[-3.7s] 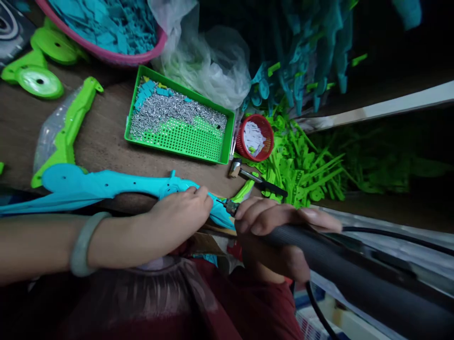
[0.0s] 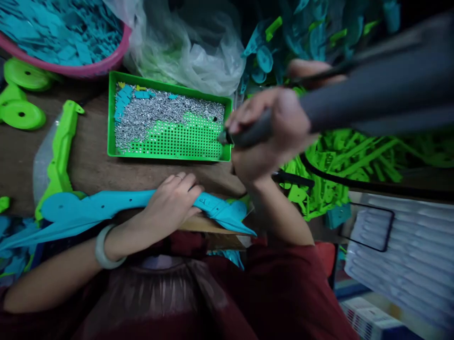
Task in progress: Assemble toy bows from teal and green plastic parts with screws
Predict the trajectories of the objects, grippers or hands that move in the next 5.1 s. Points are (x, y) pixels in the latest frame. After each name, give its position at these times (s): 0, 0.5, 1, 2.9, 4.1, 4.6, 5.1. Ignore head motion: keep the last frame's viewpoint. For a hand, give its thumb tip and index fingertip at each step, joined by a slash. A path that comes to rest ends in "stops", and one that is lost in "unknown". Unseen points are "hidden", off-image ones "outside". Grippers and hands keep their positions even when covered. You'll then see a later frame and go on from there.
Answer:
teal and green toy bow: (155, 198) (152, 200) (153, 200) (169, 200) (165, 198) (165, 201) (166, 202)
gray electric screwdriver: (355, 99) (329, 260) (309, 263) hidden (309, 52) (352, 251) (314, 275)
left hand: (199, 207)/(199, 192) (197, 206)/(198, 196) (198, 200)/(198, 198) (207, 216)/(213, 207) (202, 219)/(207, 205) (209, 218)/(212, 208) (206, 224)/(210, 211)
right hand: (283, 106)/(290, 85) (239, 236)/(258, 200) (215, 229)/(223, 202) unknown

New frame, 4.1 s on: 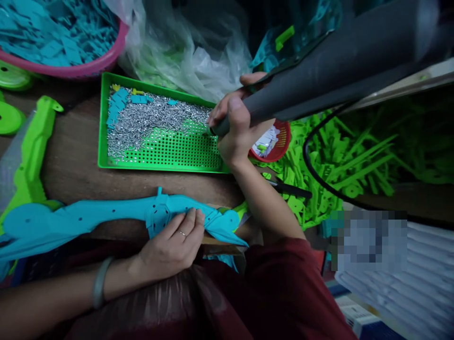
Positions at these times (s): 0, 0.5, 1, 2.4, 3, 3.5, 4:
teal and green toy bow: (160, 210) (160, 214) (161, 213) (140, 224) (154, 224) stops
gray electric screwdriver: (333, 68) (377, 315) (326, 330) (306, 78) hidden (447, 302) outside
left hand: (199, 233)/(204, 217) (206, 233)/(209, 221) (202, 239)/(207, 224) (181, 224)/(177, 205) (216, 250)/(226, 241) (216, 251)/(225, 241) (217, 254)/(221, 244)
right hand: (236, 88)/(244, 76) (271, 276)/(302, 246) (213, 277)/(210, 250) (245, 101)/(236, 78) unknown

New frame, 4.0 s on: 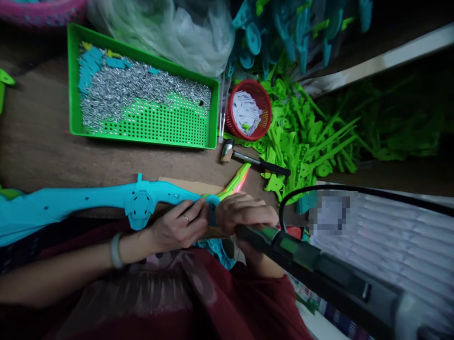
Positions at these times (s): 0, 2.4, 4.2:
teal and green toy bow: (140, 201) (145, 197) (154, 190)
gray electric screwdriver: (326, 274) (380, 282) hidden
left hand: (204, 227)/(208, 218) (208, 225)/(215, 214) (157, 213)/(167, 195)
right hand: (239, 248)/(234, 223) (266, 243)/(270, 206) unknown

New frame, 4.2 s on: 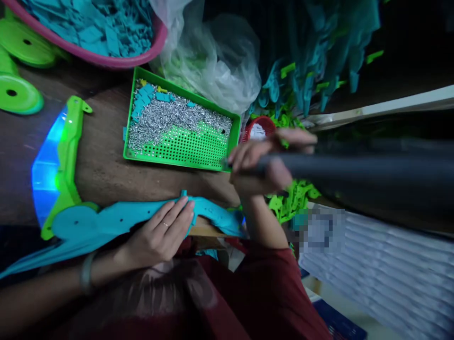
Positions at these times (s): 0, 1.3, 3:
teal and green toy bow: (181, 210) (154, 216) (181, 219)
gray electric screwdriver: hidden (237, 305) (249, 124)
left hand: (183, 232)/(194, 216) (75, 246)/(85, 237) (81, 250)/(97, 242)

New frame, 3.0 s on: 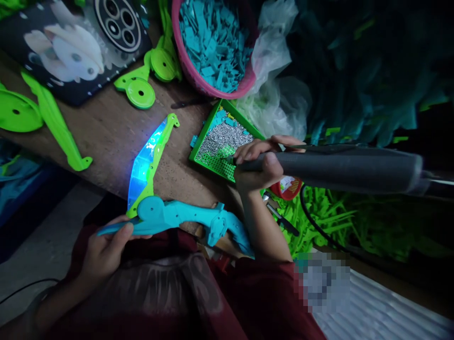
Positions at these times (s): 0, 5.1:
gray electric screwdriver: (337, 168) (374, 163)
right hand: (265, 151)/(266, 139) (313, 152)/(319, 139)

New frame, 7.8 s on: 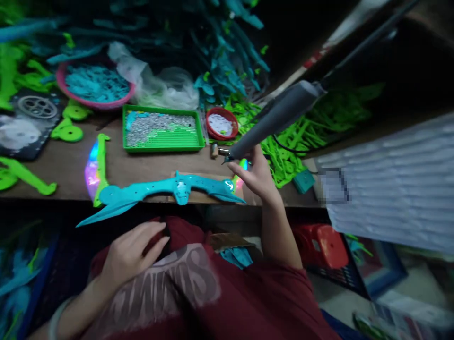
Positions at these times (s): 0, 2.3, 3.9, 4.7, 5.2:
teal and green toy bow: (181, 187) (172, 181) (164, 182) (173, 186) (182, 180)
small black-handled hammer: (227, 152) (239, 150) (237, 217) (229, 186) (198, 183)
left hand: (164, 235)/(164, 223) (204, 189)/(203, 175) (202, 185)/(191, 175) (148, 192)/(151, 181) (156, 186)/(163, 176)
right hand: (225, 163)/(234, 143) (243, 151)/(239, 148) (239, 236)/(237, 217) (228, 218)/(234, 196) (214, 210)/(210, 190)

